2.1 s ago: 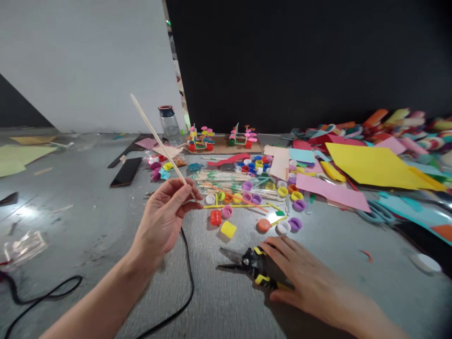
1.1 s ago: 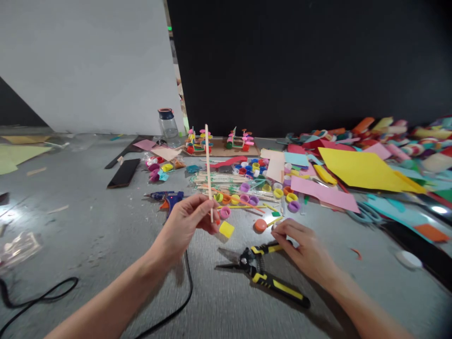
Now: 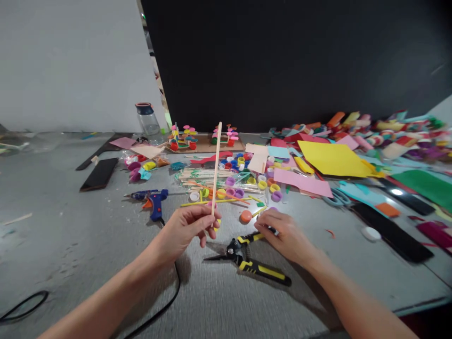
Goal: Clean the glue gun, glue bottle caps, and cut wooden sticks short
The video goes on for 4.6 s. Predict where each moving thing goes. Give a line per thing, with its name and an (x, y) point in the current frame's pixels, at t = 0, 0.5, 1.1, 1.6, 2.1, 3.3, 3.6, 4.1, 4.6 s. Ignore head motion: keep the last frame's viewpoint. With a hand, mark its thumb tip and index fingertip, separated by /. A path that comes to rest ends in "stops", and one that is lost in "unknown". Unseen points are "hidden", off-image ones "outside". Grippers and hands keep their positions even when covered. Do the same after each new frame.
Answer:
long wooden stick: (216, 173) (218, 173) (213, 175) (213, 176) (202, 180) (232, 198) (236, 209) (243, 215) (243, 214)
black and yellow snips: (242, 255) (242, 255) (242, 255) (242, 255) (242, 258) (267, 240) (262, 249) (262, 251) (262, 253)
left hand: (222, 216)/(224, 219) (222, 218)/(224, 223) (222, 216)/(223, 223) (221, 214)/(222, 222) (214, 208)/(219, 217) (225, 230)/(230, 247) (229, 235)/(239, 248) (231, 240)/(244, 246) (231, 241)/(244, 247)
right hand: (258, 225)/(257, 229) (257, 226)/(256, 231) (256, 227)/(255, 233) (251, 250)/(249, 236) (264, 279)/(249, 240) (279, 258)/(260, 225) (278, 270)/(255, 237) (276, 272)/(256, 238) (276, 275)/(255, 241)

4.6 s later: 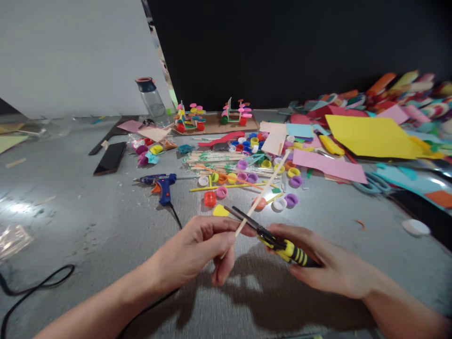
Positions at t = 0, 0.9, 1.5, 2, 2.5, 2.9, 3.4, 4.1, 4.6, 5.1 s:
left hand: (240, 234)/(256, 240) (242, 229)/(251, 244) (244, 229)/(252, 248) (246, 231)/(244, 244) (247, 229)/(247, 238) (246, 224)/(247, 239) (245, 228)/(248, 238) (247, 230)/(250, 239) (245, 231)/(249, 241) (244, 234)/(252, 243)
right hand: (290, 267)/(268, 230) (285, 268)/(265, 231) (286, 269)/(267, 230) (284, 264)/(268, 226) (284, 267)/(265, 227) (281, 266)/(263, 228) (282, 266)/(260, 230) (281, 266)/(255, 233) (283, 267)/(256, 238) (282, 270)/(258, 240)

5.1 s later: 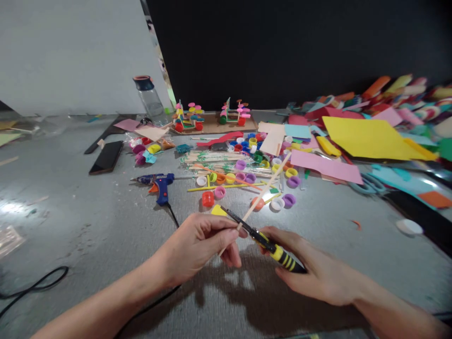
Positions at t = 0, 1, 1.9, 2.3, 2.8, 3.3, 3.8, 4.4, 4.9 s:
long wooden stick: (256, 202) (256, 203) (256, 210) (254, 205) (252, 208) (253, 212) (240, 167) (271, 212) (278, 233)
black and yellow snips: (268, 244) (268, 245) (270, 250) (267, 244) (270, 248) (269, 249) (271, 231) (259, 254) (259, 254)
left hand: (242, 234)/(250, 243) (243, 233)/(237, 250) (244, 238)/(240, 263) (242, 235)/(240, 255) (242, 232)/(243, 259) (246, 236)/(244, 265) (217, 208)/(217, 232) (237, 232)/(231, 245) (244, 247)/(237, 259)
right hand: (280, 270)/(256, 240) (276, 266)/(255, 229) (279, 271)/(259, 246) (274, 265)/(255, 238) (273, 270)/(256, 232) (278, 270)/(258, 243) (281, 251)/(266, 217) (274, 243)/(267, 235) (261, 237)/(257, 242)

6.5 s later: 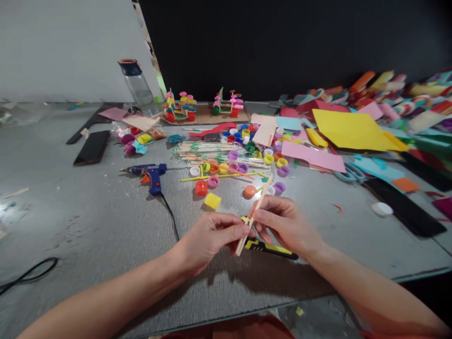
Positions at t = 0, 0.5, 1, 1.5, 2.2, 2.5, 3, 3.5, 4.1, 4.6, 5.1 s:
long wooden stick: (256, 213) (253, 215) (255, 211) (259, 204) (242, 203) (252, 199) (237, 183) (223, 169) (235, 186) (236, 191) (235, 196)
black and yellow snips: (250, 237) (250, 237) (250, 237) (250, 237) (250, 237) (250, 237) (246, 235) (256, 226) (263, 214) (264, 218) (262, 220)
short wooden stick piece: (242, 240) (243, 242) (245, 237) (244, 222) (237, 218) (234, 217) (228, 214) (213, 206) (219, 219) (219, 221) (219, 224)
left hand: (255, 228)/(256, 240) (257, 232)/(254, 245) (253, 233)/(244, 253) (247, 228)/(249, 237) (236, 214)/(235, 224) (243, 215)/(244, 225) (238, 212)/(240, 225) (225, 204)/(227, 218) (233, 219)/(232, 232) (231, 219)/(229, 239) (229, 222)/(226, 245)
right hand: (251, 213)/(254, 222) (247, 222)/(250, 227) (247, 218)/(256, 227) (246, 215)/(252, 225) (235, 209)/(238, 220) (242, 208)/(244, 218) (265, 252)/(249, 217) (273, 230)/(255, 210) (277, 227)/(253, 196) (274, 231)/(250, 206) (273, 231)/(250, 207)

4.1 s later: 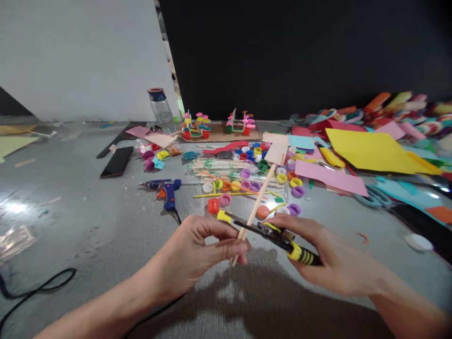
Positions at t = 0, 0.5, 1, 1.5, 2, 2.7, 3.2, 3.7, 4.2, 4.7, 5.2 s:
long wooden stick: (254, 211) (254, 216) (252, 220) (251, 216) (253, 218) (254, 219) (258, 213) (257, 214) (257, 217) (253, 199) (271, 236)
black and yellow snips: (281, 240) (282, 244) (279, 246) (275, 243) (278, 245) (277, 243) (278, 244) (279, 246) (280, 246) (274, 247) (267, 265)
short wooden stick piece: (237, 245) (237, 247) (236, 249) (236, 240) (238, 243) (240, 240) (242, 232) (243, 232) (243, 237) (234, 218) (246, 243)
left hand: (252, 246)/(252, 261) (250, 246)/(248, 268) (247, 249)/(244, 274) (249, 238)/(245, 264) (250, 236)/(256, 261) (251, 235)/(257, 256) (250, 237)/(243, 245) (249, 232)/(248, 245) (251, 236)/(249, 249) (237, 219)/(236, 232) (251, 242)/(250, 252)
right hand: (296, 256)/(270, 219) (294, 260)/(267, 230) (291, 259)/(266, 230) (282, 258)/(261, 237) (282, 261)/(264, 234) (282, 259)/(265, 243) (282, 260)/(267, 244) (281, 262)/(266, 242) (286, 263)/(270, 243) (280, 263)/(268, 238) (287, 251)/(276, 245)

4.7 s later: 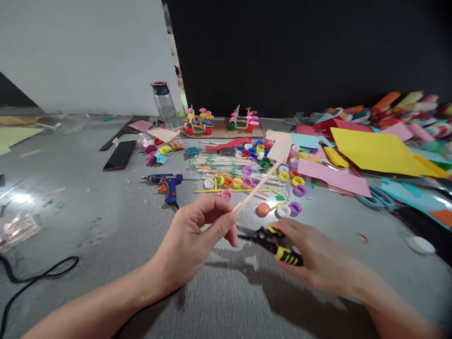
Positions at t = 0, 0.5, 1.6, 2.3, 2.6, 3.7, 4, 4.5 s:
long wooden stick: (253, 193) (270, 231) (287, 236) (271, 243) (268, 255) (262, 238) (251, 228) (251, 230)
black and yellow snips: (272, 243) (260, 262) stops
short wooden stick piece: (234, 212) (245, 237) (252, 231) (251, 247) (257, 259) hidden hidden hidden
left hand: (236, 213)/(235, 225) (249, 237)/(248, 247) (258, 233)/(256, 245) (267, 248)/(255, 249) (271, 262)/(269, 276) (263, 250)/(263, 267) (249, 230)/(246, 241) (249, 234)/(243, 242)
right hand: (278, 258)/(267, 234) (285, 246)/(274, 239) (278, 240)/(270, 238) (277, 241)/(277, 241) (266, 249)/(269, 247) (258, 245)/(263, 254) (248, 231)/(251, 239) (246, 232)/(247, 240)

